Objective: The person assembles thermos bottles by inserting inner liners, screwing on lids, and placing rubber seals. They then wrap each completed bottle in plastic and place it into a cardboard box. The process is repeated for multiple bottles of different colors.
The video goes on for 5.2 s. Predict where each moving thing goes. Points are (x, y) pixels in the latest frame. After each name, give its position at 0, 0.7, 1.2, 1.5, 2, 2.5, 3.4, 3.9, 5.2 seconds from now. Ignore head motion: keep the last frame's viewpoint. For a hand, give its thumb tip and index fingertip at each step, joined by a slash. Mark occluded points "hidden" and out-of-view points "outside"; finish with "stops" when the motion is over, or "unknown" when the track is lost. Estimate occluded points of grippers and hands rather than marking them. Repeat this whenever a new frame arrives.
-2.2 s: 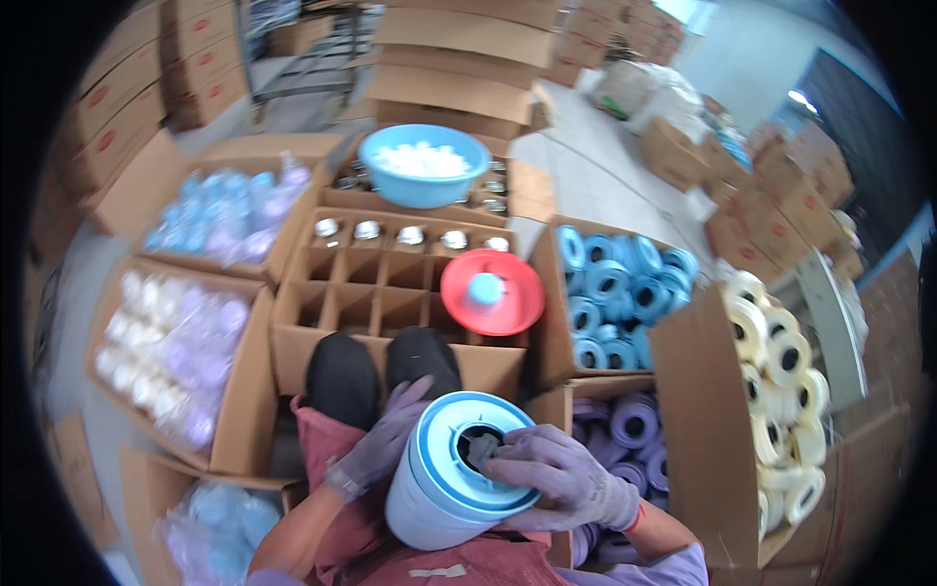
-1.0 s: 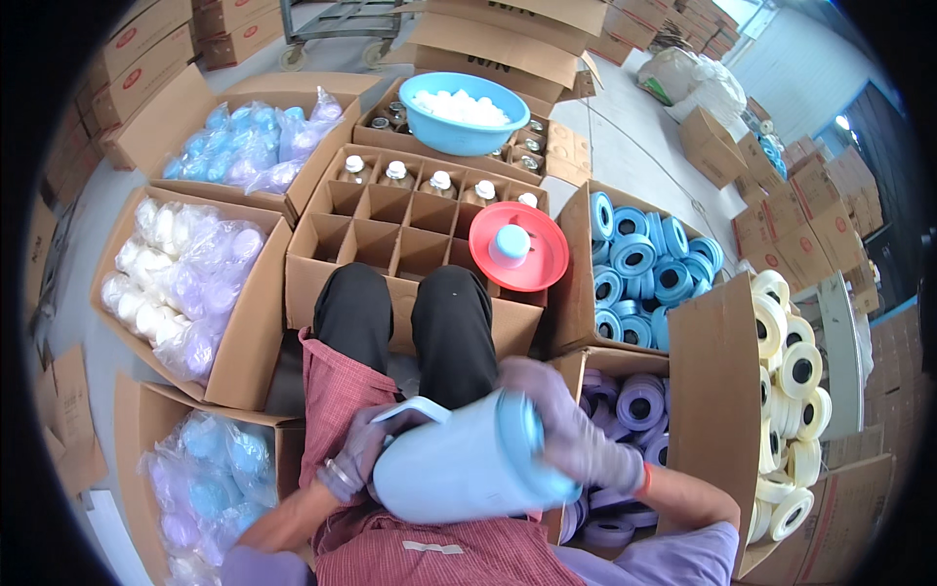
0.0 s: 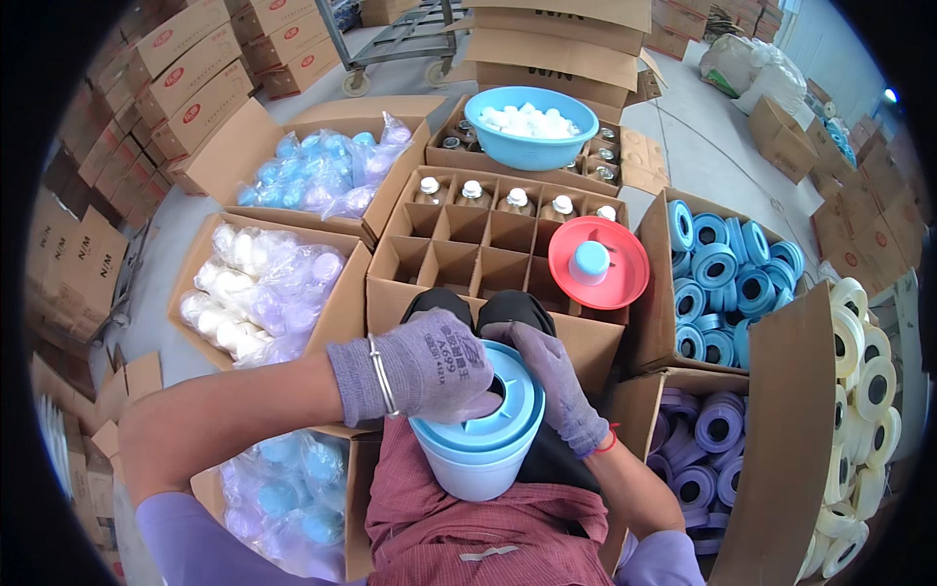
light blue thermos: (476, 428) (479, 425) (481, 424) (529, 488) (543, 460) (530, 446) (535, 476) (521, 461) (428, 282)
light blue cup cap: (590, 261) (590, 261) (590, 261) (590, 261) (590, 261) (590, 261) (590, 261) (590, 261) (593, 308)
left hand: (489, 407)/(449, 384) (493, 361)/(454, 371) (496, 306)/(502, 296) (497, 468)/(518, 439) (502, 496)/(529, 479) (467, 414)/(486, 400) (475, 447)/(490, 441) (464, 488)/(458, 427) (377, 309)/(377, 340)
right hand: (513, 337)/(488, 336) (511, 341)/(489, 338) (481, 474)/(466, 418) (604, 459)/(614, 416) (652, 399)/(603, 403) (627, 415)/(614, 358) (612, 488)/(601, 401) (582, 399)/(565, 366) (558, 365)/(614, 309)

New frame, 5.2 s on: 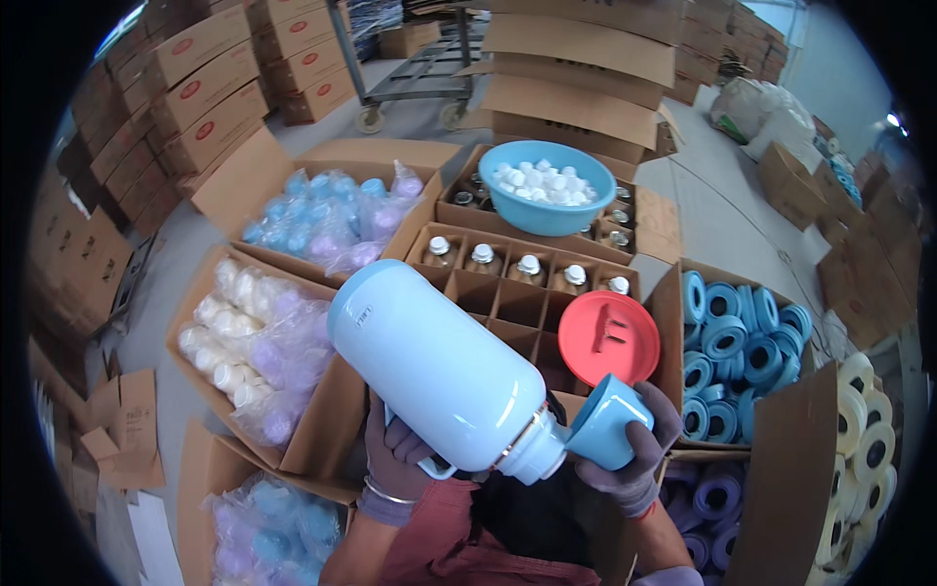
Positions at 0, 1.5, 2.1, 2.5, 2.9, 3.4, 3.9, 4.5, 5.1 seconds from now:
light blue thermos: (436, 369) (425, 429) (422, 465) (419, 439) (426, 449) (439, 455) (421, 502) (470, 513) hidden
light blue cup cap: (608, 422) hidden (308, 436) hidden hidden hidden (316, 517) (487, 444) hidden
red-handled pronged wrench: (612, 333) (595, 319) (512, 470) (565, 482) (501, 513) (499, 511) (526, 452) (646, 335) (605, 344)
left hand: (382, 391)/(382, 427) (373, 410)/(388, 389) (411, 432)/(415, 408) (381, 415)/(392, 400) (387, 422)/(397, 405) (391, 434)/(400, 414) (411, 458)/(405, 451) (434, 498)/(459, 480) (257, 321)/(255, 327)
right hand: (566, 465)/(628, 419) (583, 350)/(580, 359) (514, 478)/(514, 455) (562, 471)/(560, 451) (514, 487)/(505, 468) (513, 475)/(509, 467) (518, 454)/(522, 459) (640, 346)/(644, 343) (608, 378)/(608, 357)

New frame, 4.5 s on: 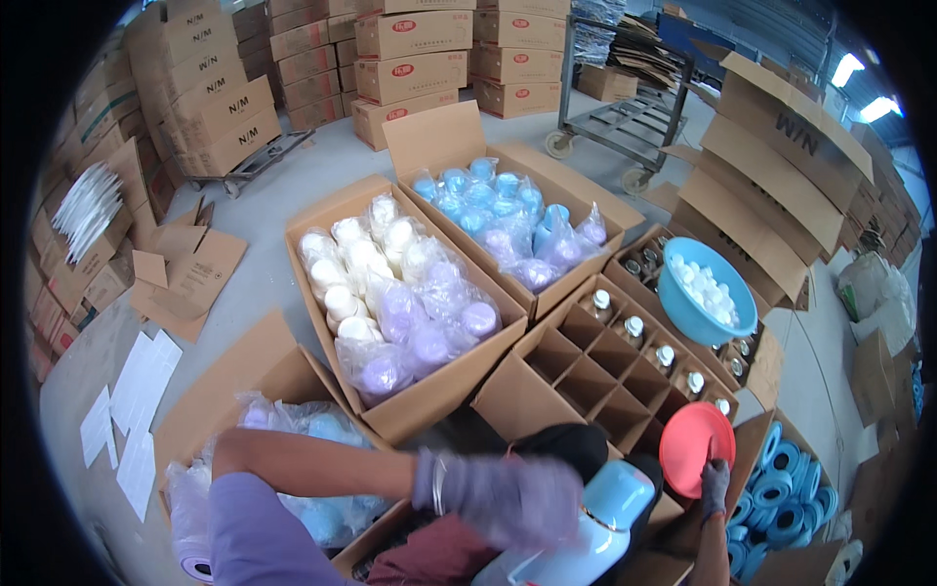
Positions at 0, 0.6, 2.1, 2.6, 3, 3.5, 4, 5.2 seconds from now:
light blue thermos: (571, 545) hidden (556, 554) (555, 547) (322, 479) (299, 395) (298, 396) hidden
light blue cup cap: (621, 492) hidden (609, 480) (605, 473) (231, 458) (289, 380) (294, 390) hidden
red-handled pronged wrench: (712, 453) (687, 449) stops
clear plastic bag: hidden (381, 278) (598, 454) (572, 524) (321, 480) (288, 381) (293, 382) hidden
purple thermos in plastic wrap: (192, 524) (192, 524) (192, 524) (192, 524) (192, 524) (192, 524) (192, 546) (268, 451)
left hand: (542, 523)/(569, 514) (376, 271)/(369, 275) (522, 541)/(541, 533) (524, 539)/(531, 509) (306, 517)/(304, 510) (320, 431)/(320, 439) (202, 502)/(203, 504) (332, 449)/(316, 446)
right hand: (701, 460)/(704, 459) (674, 475)/(681, 458) (636, 510)/(649, 500) outside (418, 513)/(403, 482) (402, 459)/(406, 441) (404, 477)/(408, 441) (386, 484)/(399, 458)

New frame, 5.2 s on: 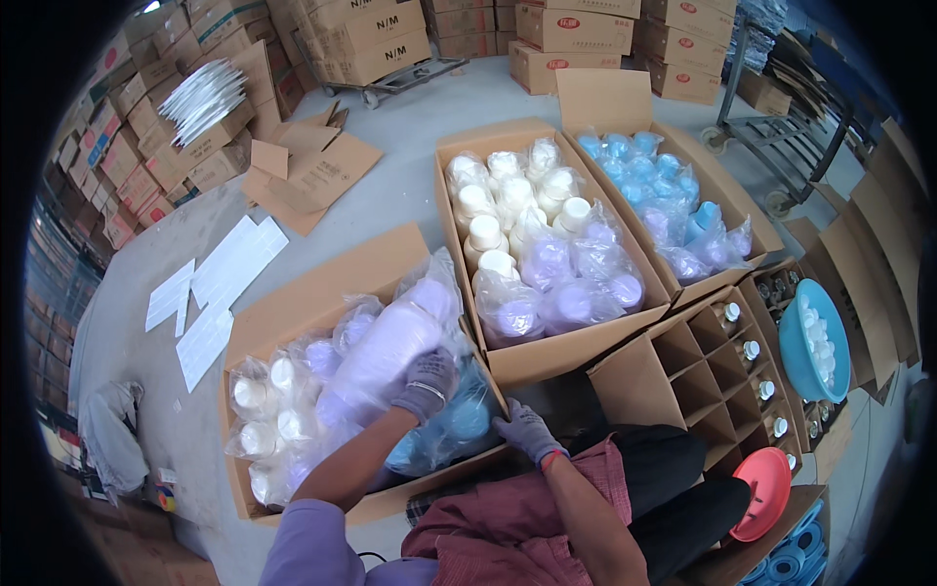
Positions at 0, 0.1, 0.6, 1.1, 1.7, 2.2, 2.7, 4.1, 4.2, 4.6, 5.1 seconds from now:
purple thermos in plastic wrap: (388, 352) (393, 360) (245, 382) stops
carton of blue, purple and white thermoses: (359, 403) (359, 403) (371, 392) (321, 397) (253, 424) (235, 372) stops
carton of white and purple thermoses: (545, 249) (545, 249) (545, 249) (545, 249) (545, 249) (549, 242) (476, 270) (483, 272) (480, 272) (477, 270) (470, 320)
left hand: (453, 369)/(437, 361) (490, 391)/(478, 383) (518, 424)/(513, 423) (434, 467)/(436, 454) (339, 488)/(345, 483) (486, 355)/(479, 349) (334, 356)/(330, 352) (481, 376)/(465, 361) (469, 375)/(452, 361) (429, 391)/(409, 379) (349, 390)/(335, 385)
right hand: (489, 420)/(509, 399) (491, 422)/(509, 402) (500, 440)/(514, 432) (403, 483)/(426, 472) (595, 381)/(603, 346) (652, 314)/(670, 301) (515, 436)/(532, 419) (569, 210)/(567, 191) (569, 208)/(567, 192) (569, 207)/(567, 188) (596, 273)/(598, 268)

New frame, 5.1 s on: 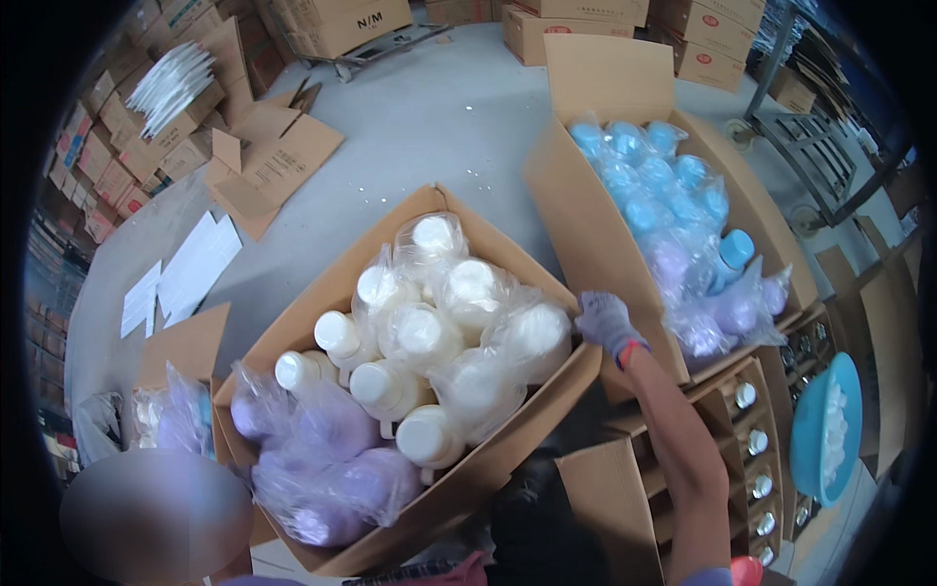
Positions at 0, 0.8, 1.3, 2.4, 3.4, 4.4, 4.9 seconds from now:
carton of white and purple thermoses: (403, 388) (386, 414) (453, 486) stops
white thermos shell: (305, 372) (298, 387) outside hidden hidden outside outside
white cup cap: (294, 371) (289, 377) (246, 576) outside outside outside outside
silver glass liner with white stopper: (764, 557) (764, 557) (764, 557) (764, 557) (773, 561) outside outside
left hand: (283, 449)/(271, 439) (326, 379)/(313, 343) (314, 524)/(251, 482) outside outside/(691, 578) outside/(702, 564) (589, 579)/(640, 544)
right hand: (576, 321)/(580, 311) (616, 425)/(627, 406) (592, 496)/(601, 437) (706, 560)/(718, 556) (772, 554)/(793, 543) unknown

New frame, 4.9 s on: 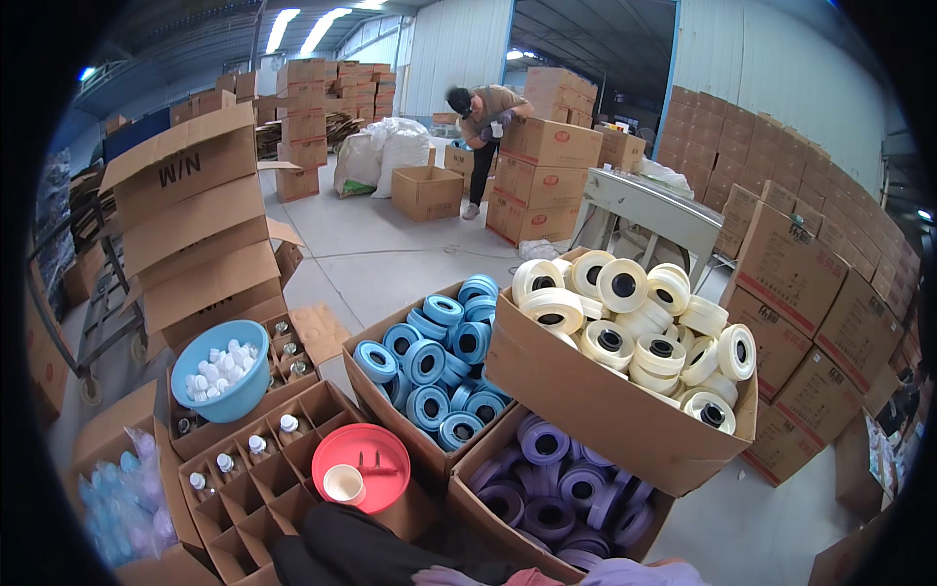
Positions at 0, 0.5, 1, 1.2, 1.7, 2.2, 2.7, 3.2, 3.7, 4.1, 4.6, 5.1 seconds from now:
white thermos shell: outside outside outside outside (272, 556) (248, 582) (273, 582) outside outside stops
silver glass liner with white stopper: outside outside outside outside (295, 505) (256, 543) (292, 565) (325, 581) (332, 585) stops
cream base ring with black center: hidden hidden hidden hidden hidden hidden hidden (554, 309) (450, 295) (247, 491) (257, 503) (276, 521)
left hand: outside/(272, 574) outside outside outside (319, 584)/(288, 567) outside/(298, 575) (245, 577)/(229, 548) (323, 583)/(321, 571) (318, 535)/(277, 488) (254, 523)/(244, 498) (283, 540)/(235, 507) (318, 578)/(258, 520)
right hand: outside/(415, 584) outside outside outside (277, 543)/(249, 462) outside/(177, 515) outside/(356, 571) (557, 320)/(567, 287) (469, 318)/(463, 337) (281, 515)/(242, 464) (266, 505)/(259, 487) (274, 496)/(270, 522)

